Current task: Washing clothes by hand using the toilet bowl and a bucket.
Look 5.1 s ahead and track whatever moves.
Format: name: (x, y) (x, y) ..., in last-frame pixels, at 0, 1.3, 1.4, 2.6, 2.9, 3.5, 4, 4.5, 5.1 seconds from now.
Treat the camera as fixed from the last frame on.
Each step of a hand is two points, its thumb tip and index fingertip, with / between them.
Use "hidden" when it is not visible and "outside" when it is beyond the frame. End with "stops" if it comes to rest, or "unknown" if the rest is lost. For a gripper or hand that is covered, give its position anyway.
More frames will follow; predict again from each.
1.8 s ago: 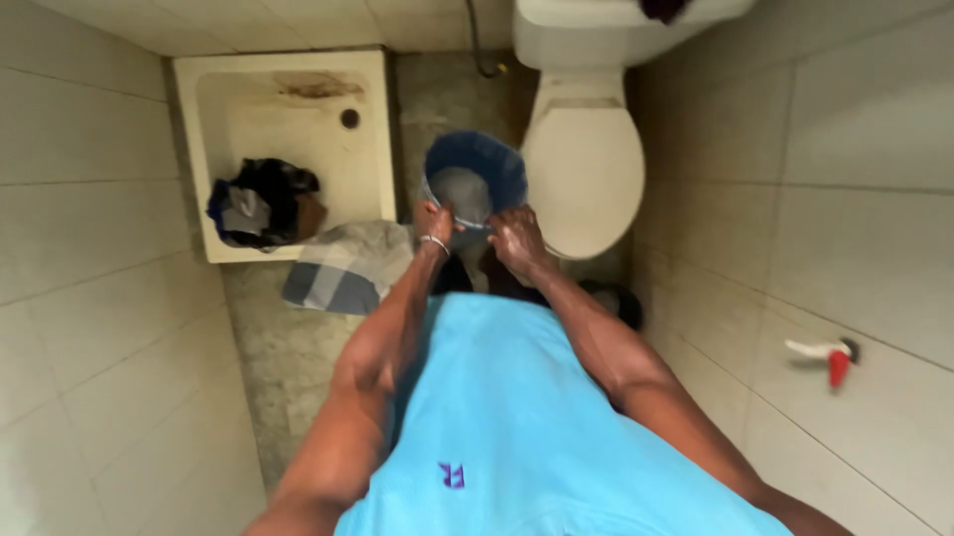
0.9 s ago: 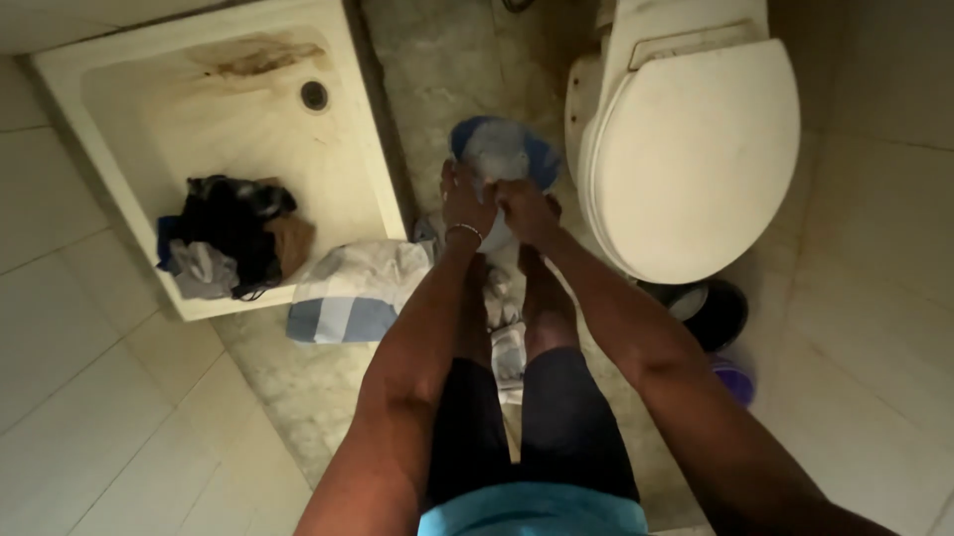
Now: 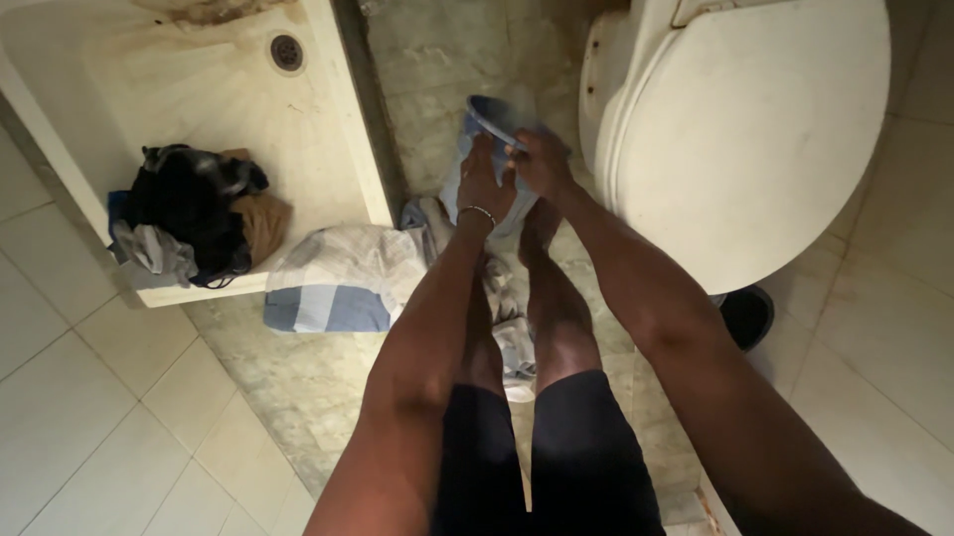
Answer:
blue plastic bucket: (495, 152) (454, 63) (445, 58) (224, 257) stops
left hand: (511, 168)/(483, 133) (457, 153)/(429, 127) (456, 155)/(422, 129) (469, 165)/(446, 143) (499, 211)/(484, 183) (697, 350)/(696, 301) (734, 383)/(744, 344) (716, 384)/(734, 351) (645, 270)/(677, 224)
right hand: (509, 152)/(516, 150) (471, 150)/(465, 144) (468, 153)/(462, 145) (466, 180)/(452, 149) (497, 216)/(495, 186) (688, 337)/(715, 315) (726, 385)/(744, 370) (719, 401)/(735, 388) (660, 338)/(694, 344)

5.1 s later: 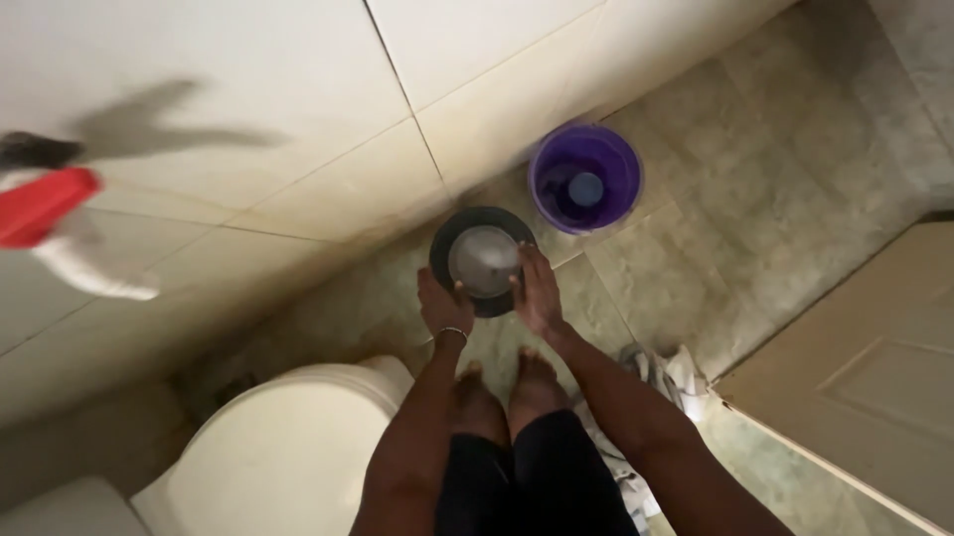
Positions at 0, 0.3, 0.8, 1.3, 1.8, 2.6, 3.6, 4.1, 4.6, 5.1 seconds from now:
black plastic bucket: (483, 261) (490, 264) (463, 306) outside outside outside (374, 516) stops
left hand: (464, 278)/(428, 261) (470, 274)/(429, 260) (412, 293)/(427, 310) (368, 442)/(395, 456) (348, 509)/(370, 503) outside outside outside outside (660, 534)/outside
right hand: (512, 271)/(519, 242) (521, 278)/(543, 237) (513, 271)/(524, 266) (455, 390)/(476, 364) (375, 440)/(376, 397) outside outside outside outside outside

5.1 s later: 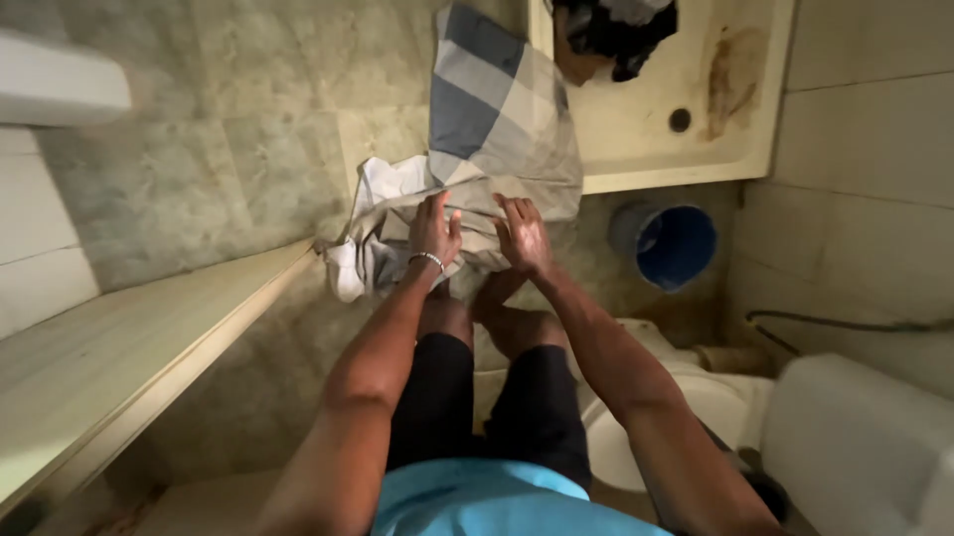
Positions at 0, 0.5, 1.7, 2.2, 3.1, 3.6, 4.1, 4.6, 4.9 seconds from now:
blue, white and beige checked sheet: (484, 153) (467, 172) (583, 265) (841, 451) outside (901, 515) (874, 486) outside outside
left hand: (459, 212)/(448, 192) (445, 248)/(431, 205) (640, 302)/(654, 266) outside outside outside outside outside outside
right hand: (496, 222)/(498, 196) (492, 214)/(493, 186) (686, 339)/(685, 285) outside outside outside outside outside outside

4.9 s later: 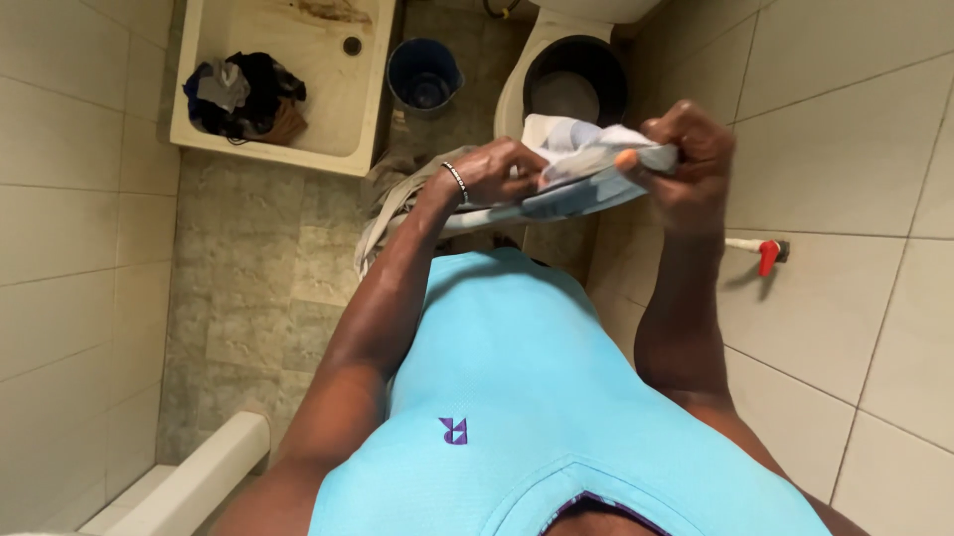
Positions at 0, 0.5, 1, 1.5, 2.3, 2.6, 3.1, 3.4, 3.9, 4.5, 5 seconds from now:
blue, white and beige checked sheet: (574, 171) (559, 150) (571, 128) (568, 146) (578, 148) (564, 133) (556, 149) (557, 132) (545, 149) (561, 144) (536, 128)
left hand: (530, 174)/(543, 172) (583, 130)/(569, 100) (463, 127)/(463, 131) (544, 142)/(549, 103) (530, 145)/(539, 131) (476, 117)/(484, 112) (524, 147)/(527, 127) (466, 116)/(476, 108) (482, 140)/(495, 125) (550, 139)/(547, 108) (497, 97)/(491, 74)
right hand: (613, 163)/(658, 159) (558, 144)/(554, 136) (690, 98)/(710, 85) (608, 117)/(620, 97) (602, 122)/(614, 111) (598, 130)/(622, 98) (546, 144)/(575, 82) (539, 154)/(561, 81) (532, 159)/(549, 87) (590, 211)/(608, 153) (611, 221)/(632, 160)

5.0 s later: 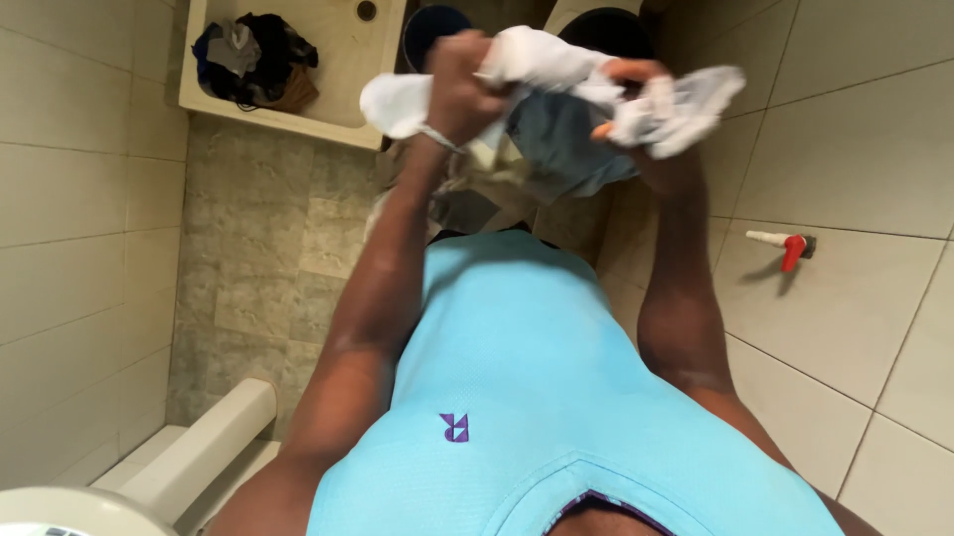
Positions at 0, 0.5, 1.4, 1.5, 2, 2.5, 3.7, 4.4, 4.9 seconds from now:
blue, white and beige checked sheet: (555, 112) (568, 121) (589, 127) (589, 130) (613, 172) (598, 126) (576, 167) (574, 184) (567, 169)
left hand: (515, 77)/(510, 52) (493, 61)/(495, 53) (588, 42)/(619, 48) (590, 36)/(622, 48) (592, 155)/(603, 148) (623, 123)/(641, 152) (592, 138)/(599, 114) (591, 135)/(600, 122) (593, 143)/(585, 136)
right hand: (628, 211)/(654, 149) (632, 213)/(660, 151) (550, 193)/(585, 123) (540, 199)/(575, 135) (632, 161)/(637, 143) (613, 90)/(615, 76) (588, 135)/(601, 121) (586, 156)/(595, 139) (573, 143)/(584, 124)

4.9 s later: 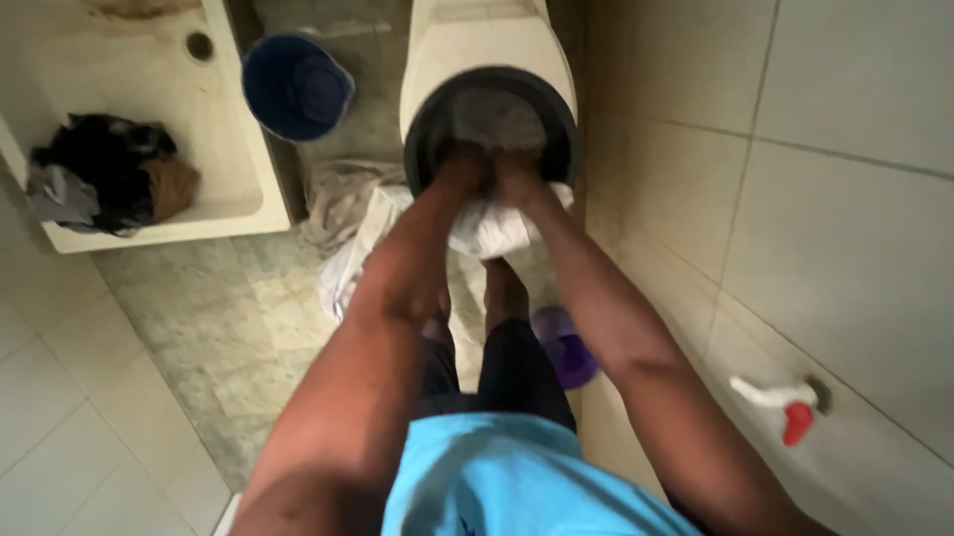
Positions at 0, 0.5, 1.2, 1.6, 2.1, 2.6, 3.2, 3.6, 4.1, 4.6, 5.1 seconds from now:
blue, white and beige checked sheet: (489, 220) (503, 219) (506, 228) (511, 226) (503, 216) (507, 234) (508, 246) (484, 207) (492, 249) (504, 254) (495, 259)
left hand: (507, 180)/(496, 166) (505, 182)/(503, 173) (512, 224)/(504, 215) (508, 171)/(503, 151) (468, 162)/(479, 158) (523, 274)/(489, 243) (511, 207)/(509, 204) (494, 216)/(472, 198) (488, 222)/(489, 190) (505, 225)/(495, 216) (511, 267)/(483, 232)
right hand: (484, 189)/(489, 157) (494, 235)/(512, 187) (502, 210)/(513, 170) (502, 238)/(507, 224) (524, 172)/(522, 192) (540, 228)/(550, 205) (500, 294)/(527, 236) (483, 189)/(510, 132) (487, 213)/(484, 180) (485, 212)/(495, 188) (505, 251)/(499, 223)

